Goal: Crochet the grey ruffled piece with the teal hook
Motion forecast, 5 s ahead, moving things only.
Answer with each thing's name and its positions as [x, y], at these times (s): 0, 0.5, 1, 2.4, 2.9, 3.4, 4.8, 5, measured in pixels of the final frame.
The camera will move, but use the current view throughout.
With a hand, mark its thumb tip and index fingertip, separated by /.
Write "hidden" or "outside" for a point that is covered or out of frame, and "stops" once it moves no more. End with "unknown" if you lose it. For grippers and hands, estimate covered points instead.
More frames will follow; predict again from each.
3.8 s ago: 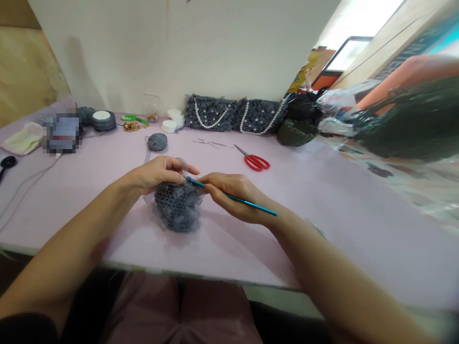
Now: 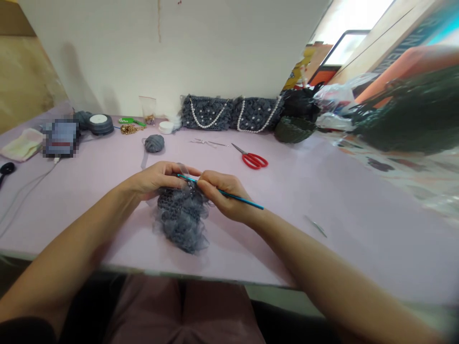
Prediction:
teal crochet hook: [221, 192] [224, 181] [226, 180] [202, 157] [208, 166] [208, 168] [205, 170] [206, 171]
grey ruffled crochet piece: [182, 215] [186, 205] [184, 203] [188, 186] [197, 196] [196, 197] [196, 201] [197, 202]
left hand: [190, 188]/[199, 176] [191, 181]/[199, 162] [192, 167]/[201, 162] [184, 164]/[187, 153] [191, 175]/[198, 161] [187, 173]/[195, 158] [193, 176]/[194, 169] [194, 177]/[196, 169]
right hand: [198, 180]/[212, 196] [199, 170]/[210, 188] [199, 168]/[211, 186] [205, 164]/[212, 174] [199, 171]/[206, 169] [199, 174]/[205, 172] [196, 176]/[202, 175] [198, 176]/[202, 174]

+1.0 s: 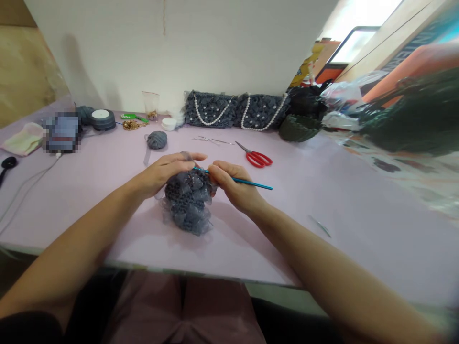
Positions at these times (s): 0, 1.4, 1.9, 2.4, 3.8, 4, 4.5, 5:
teal crochet hook: [232, 179] [207, 155] [214, 164] [213, 166] [210, 168] [210, 169] [210, 169] [213, 168]
grey ruffled crochet piece: [189, 201] [192, 184] [202, 194] [200, 195] [200, 199] [201, 200] [199, 199] [192, 194]
left hand: [198, 165]/[206, 160] [188, 162]/[192, 151] [196, 173]/[203, 159] [192, 171]/[200, 155] [198, 174]/[199, 167] [198, 175]/[200, 167] [194, 174]/[199, 164] [200, 166]/[200, 162]
right hand: [205, 166]/[216, 184] [211, 161]/[218, 173] [204, 168]/[212, 166] [204, 172]/[211, 170] [201, 174]/[207, 173] [203, 174]/[207, 172] [200, 175]/[206, 174] [203, 176]/[205, 177]

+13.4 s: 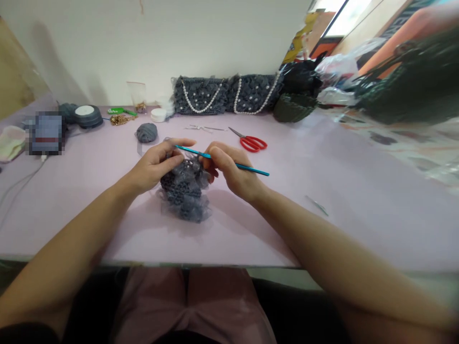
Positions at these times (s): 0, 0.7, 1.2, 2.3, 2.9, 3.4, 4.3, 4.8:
teal crochet hook: [222, 161] [228, 158] [226, 154] [218, 178] [218, 182] [215, 180] [205, 179] [220, 179]
grey ruffled crochet piece: [185, 189] [188, 185] [181, 183] [184, 172] [184, 176] [184, 175] [185, 177] [181, 186]
left hand: [187, 157]/[193, 145] [186, 159]/[194, 140] [182, 161]/[189, 132] [181, 160]/[193, 133] [182, 158]/[200, 136] [177, 155]/[189, 139] [184, 159]/[187, 144] [184, 168]/[193, 154]
right hand: [208, 144]/[208, 169] [201, 145]/[209, 165] [217, 141]/[205, 165] [196, 165]/[199, 175] [194, 169]/[197, 179] [193, 167]/[198, 178] [192, 171]/[192, 175] [200, 176]/[203, 180]

